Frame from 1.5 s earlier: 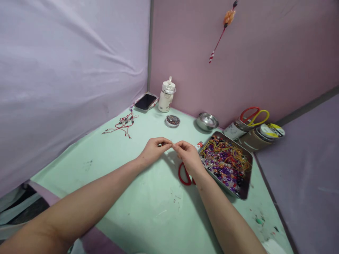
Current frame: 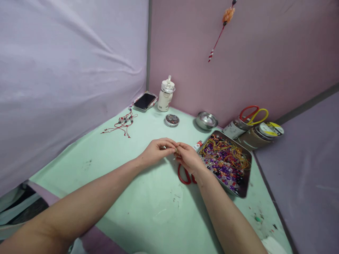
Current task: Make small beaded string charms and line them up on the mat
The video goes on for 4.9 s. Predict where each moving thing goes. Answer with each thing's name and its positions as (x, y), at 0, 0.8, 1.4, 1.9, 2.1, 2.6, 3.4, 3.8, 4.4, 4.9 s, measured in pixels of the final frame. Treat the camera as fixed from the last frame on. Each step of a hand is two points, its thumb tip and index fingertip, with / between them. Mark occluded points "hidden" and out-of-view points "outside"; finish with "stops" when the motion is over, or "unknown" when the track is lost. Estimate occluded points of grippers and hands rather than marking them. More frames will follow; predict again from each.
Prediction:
thin beaded string: (176, 151) (173, 149) (170, 147) (168, 146) (168, 145) (171, 146) (169, 144) (167, 143) (170, 150) (170, 152)
left hand: (175, 150)/(178, 151) (172, 144)/(173, 145) (172, 144)/(174, 144) (169, 140)/(171, 140) (169, 140)/(171, 141) (172, 145)/(173, 145) (169, 142)/(170, 142) (167, 142)/(168, 143) (173, 145)/(172, 145) (170, 143)/(171, 143)
right hand: (173, 147)/(173, 149) (174, 141)/(174, 142) (173, 144)/(173, 147) (173, 146)/(173, 149) (174, 145)/(173, 148) (173, 144)/(172, 142) (178, 144)/(177, 147) (178, 142)/(178, 142) (173, 150)/(171, 150) (177, 152)/(174, 154)

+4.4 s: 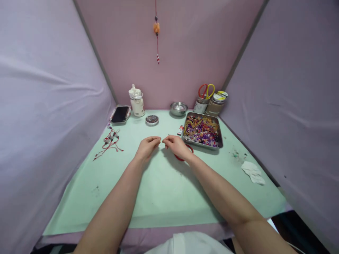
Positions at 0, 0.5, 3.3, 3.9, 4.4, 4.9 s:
thin beaded string: (161, 143) (162, 144) (157, 154) stops
left hand: (161, 138)/(161, 138) (159, 138)/(159, 137) (154, 146)/(154, 145) (154, 146)/(154, 145) (154, 145)/(155, 144) (151, 147)/(155, 146)

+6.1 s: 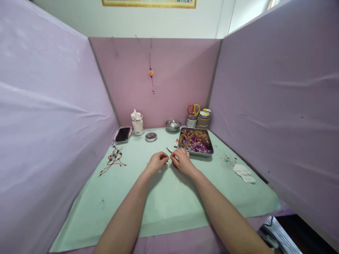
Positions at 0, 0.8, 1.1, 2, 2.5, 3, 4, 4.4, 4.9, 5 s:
thin beaded string: (168, 163) (166, 165) (166, 165) (165, 165) (166, 164) (165, 164) (157, 162) (161, 159) stops
left hand: (169, 159)/(169, 159) (164, 158)/(166, 160) (163, 158)/(165, 159) (162, 158)/(164, 160) (163, 158)/(165, 160) (162, 158)/(165, 160) (162, 152)/(162, 155) (165, 153)/(165, 155) stops
right hand: (171, 156)/(172, 159) (188, 147)/(186, 147) (209, 144)/(206, 143) (192, 139)/(192, 137) (198, 143)/(199, 143) (195, 144)/(196, 141) (168, 149)/(168, 148) (167, 153)/(168, 152) stops

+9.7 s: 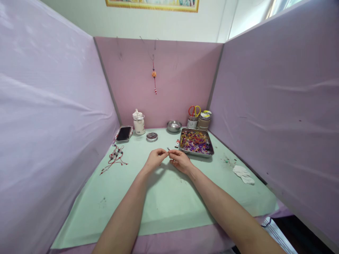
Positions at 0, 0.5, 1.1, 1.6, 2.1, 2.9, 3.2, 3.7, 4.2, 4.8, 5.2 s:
right hand: (169, 154)/(169, 152) (169, 154)/(169, 153) (168, 155)/(168, 154) (168, 156)/(167, 155) (171, 152)/(171, 153) (172, 154)/(169, 152) (169, 157)/(167, 159) (170, 154)/(167, 154) stops

